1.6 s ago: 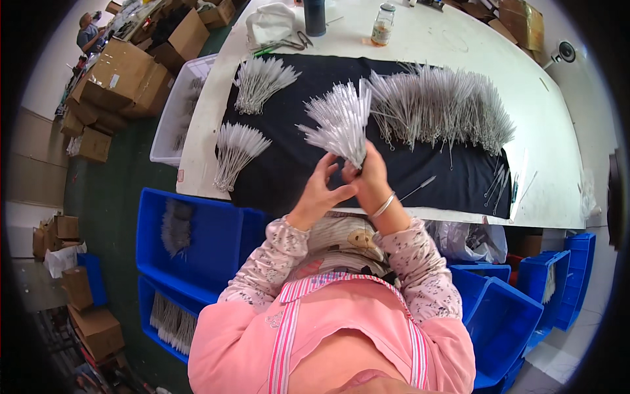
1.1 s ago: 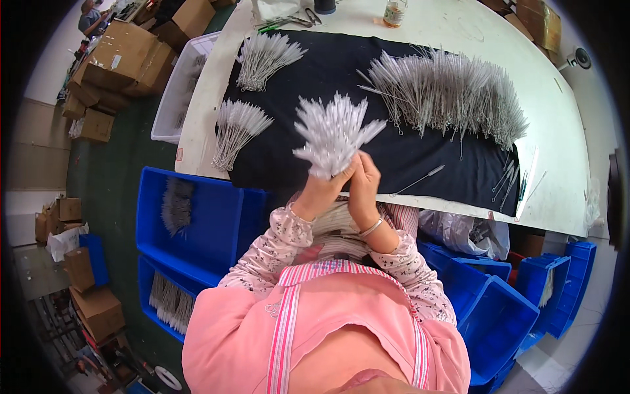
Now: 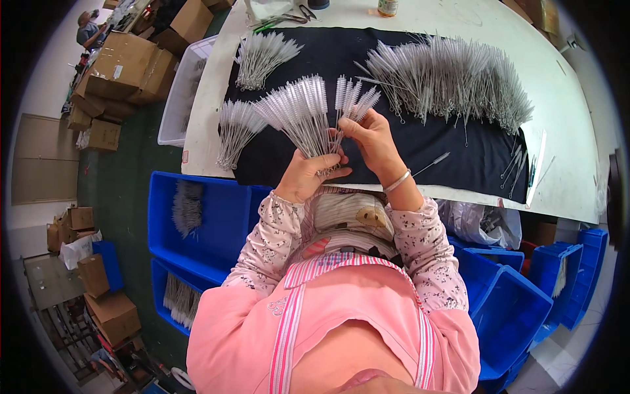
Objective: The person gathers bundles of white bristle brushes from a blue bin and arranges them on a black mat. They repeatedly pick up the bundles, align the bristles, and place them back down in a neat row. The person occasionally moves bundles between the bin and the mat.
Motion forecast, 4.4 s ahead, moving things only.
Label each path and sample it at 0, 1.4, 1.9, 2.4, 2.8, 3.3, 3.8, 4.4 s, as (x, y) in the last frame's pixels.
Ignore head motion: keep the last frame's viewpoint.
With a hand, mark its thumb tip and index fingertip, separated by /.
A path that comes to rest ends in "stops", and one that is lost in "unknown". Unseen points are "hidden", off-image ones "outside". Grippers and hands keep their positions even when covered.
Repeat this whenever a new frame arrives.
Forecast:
bundle of white bristle brushes: (307, 118) (319, 139) (318, 105) (329, 102) (339, 105) (336, 107) (334, 106) (339, 106)
left hand: (338, 156)/(334, 136) (335, 193)/(347, 166) (338, 129)/(347, 125) (357, 140)/(355, 131) (354, 136)/(360, 133) (359, 139)/(353, 136) (354, 136)/(351, 133) (346, 129)/(355, 129)
right hand: (342, 122)/(343, 114) (376, 105)/(372, 105) (361, 153)/(360, 151) (362, 123)/(370, 111) (367, 116)/(362, 120) (367, 114)/(361, 115) (360, 118)/(356, 118) (359, 116)/(357, 111)

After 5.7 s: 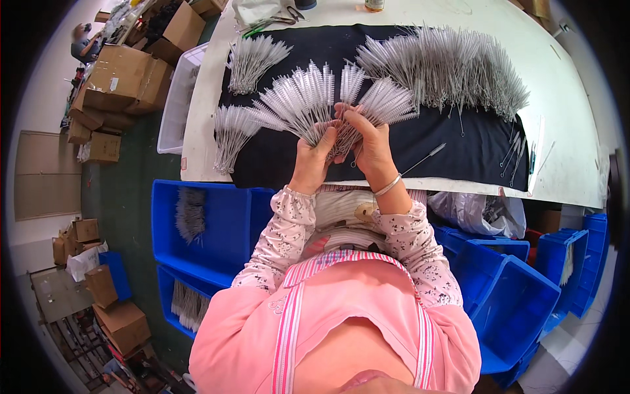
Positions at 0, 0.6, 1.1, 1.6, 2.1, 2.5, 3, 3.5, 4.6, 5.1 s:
bundle of white bristle brushes: (325, 105) (331, 107) (334, 107) (343, 104) (360, 100) (359, 101) (364, 101) (342, 94) (367, 100) (366, 106)
left hand: (332, 127)/(342, 125) (335, 131)/(343, 129) (341, 132)/(341, 129) (341, 135)/(352, 128) (352, 123)/(350, 119) (359, 130)/(344, 125) (372, 150)/(354, 123) (354, 158)/(360, 143) (362, 144)/(363, 126) (368, 157)/(371, 146)
right hand: (348, 114)/(344, 108) (345, 119)/(347, 111) (345, 118)/(347, 110) (351, 118)/(354, 110) (358, 116)/(361, 108) (359, 116)/(358, 110) (358, 116)/(361, 107) (355, 129)/(341, 112) (342, 123)/(354, 107) (340, 129)/(357, 115)

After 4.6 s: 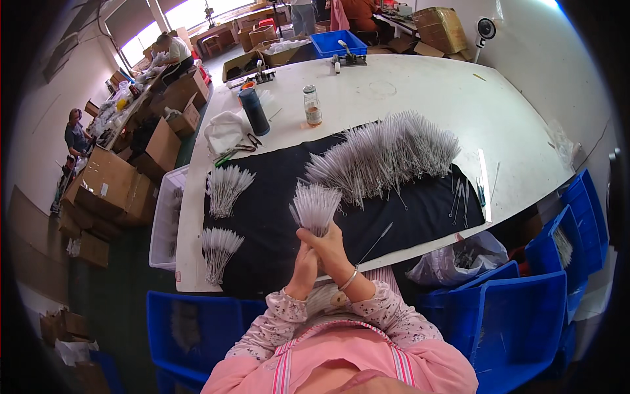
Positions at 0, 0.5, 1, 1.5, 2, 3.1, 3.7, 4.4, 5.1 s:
bundle of white bristle brushes: (316, 209) (318, 213) (293, 216) (284, 221) (264, 222) (273, 222) (283, 219) stops
left hand: (320, 244)/(319, 229) (328, 253)/(329, 244) (321, 252)/(321, 242) (308, 252)/(308, 239) (296, 247)/(292, 235) (298, 248)/(295, 235) (306, 249)/(304, 238) (300, 242)/(301, 232) (299, 239)/(300, 230)
right hand: (298, 231)/(307, 217) (300, 236)/(312, 222) (309, 224)/(306, 211) (303, 223)/(300, 219) (297, 217)/(298, 223) (292, 223)/(291, 223) (298, 224)/(296, 222) (299, 224)/(298, 217) (303, 222)/(300, 217)

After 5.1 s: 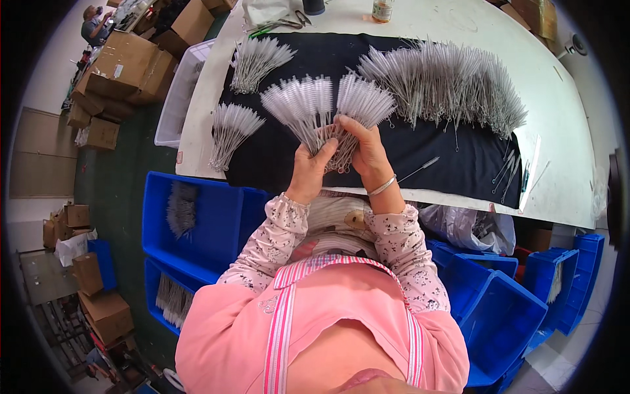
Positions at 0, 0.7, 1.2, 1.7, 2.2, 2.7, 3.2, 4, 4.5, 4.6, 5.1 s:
bundle of white bristle brushes: (325, 112) (342, 143) (289, 133) (229, 123) (228, 122) (214, 124) (189, 119) (307, 146) (305, 140) (305, 143) (306, 147)
left hand: (333, 138)/(336, 128) (351, 196)/(354, 194) (313, 190)/(324, 175) (229, 144)/(216, 145) (229, 148)/(231, 142) (226, 152)/(214, 133) (219, 134)/(232, 124) (309, 121)/(310, 118) (275, 102)/(285, 89) (275, 106)/(284, 91) (275, 113)/(281, 100)
right hand: (344, 120)/(341, 112) (337, 174)/(315, 147) (294, 167)/(275, 155) (256, 137)/(261, 142) (237, 127)/(233, 138) (224, 120)/(218, 132) (195, 161)/(195, 123) (258, 118)/(272, 118) (256, 110)/(270, 111) (256, 114)/(268, 114) (258, 119)/(268, 121)

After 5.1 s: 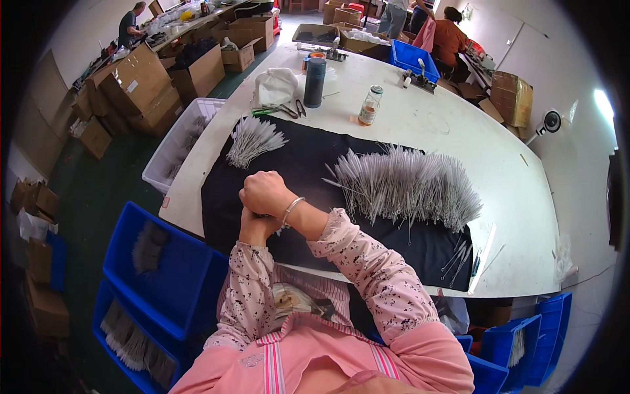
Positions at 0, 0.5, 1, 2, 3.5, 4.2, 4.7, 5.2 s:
bundle of white bristle brushes: (279, 228) (270, 228) (212, 233) (147, 282) (142, 288) (141, 283) (143, 274) (143, 275)
left hand: (259, 191)/(267, 182) (262, 210)/(275, 206) (240, 237)/(247, 228) (156, 275)/(152, 290) (148, 279)/(140, 291) (151, 269)/(136, 289) (156, 265)/(137, 282) (150, 268)/(139, 287)
right hand: (245, 194)/(253, 197) (253, 212)/(253, 189) (224, 258)/(218, 223) (172, 227)/(167, 223) (173, 233)/(171, 229) (173, 235)/(171, 230) (174, 230)/(171, 224) (175, 225)/(170, 223)

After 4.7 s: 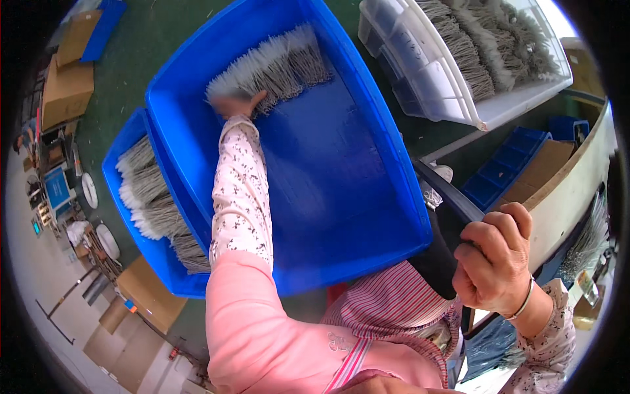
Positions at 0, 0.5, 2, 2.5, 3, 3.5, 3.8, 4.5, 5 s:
bundle of white bristle brushes: (230, 91) (228, 94) (236, 102) (331, 331) hidden hidden hidden hidden hidden
bundle of white bristle brushes: (589, 241) (589, 241) (589, 241) (589, 241) (580, 223) (579, 207) (581, 198) hidden (525, 346)
left hand: (265, 93)/(212, 101) (252, 96)/(211, 109) (298, 102)/(254, 101) unknown
right hand: (462, 273)/(467, 251) (466, 252)/(467, 242) (442, 228)/(442, 217) (471, 268)/(488, 249) (562, 232)/(560, 225) (570, 205)/(568, 197) (578, 204)/(571, 192) (582, 311)/(585, 296) (527, 349)/(529, 338)

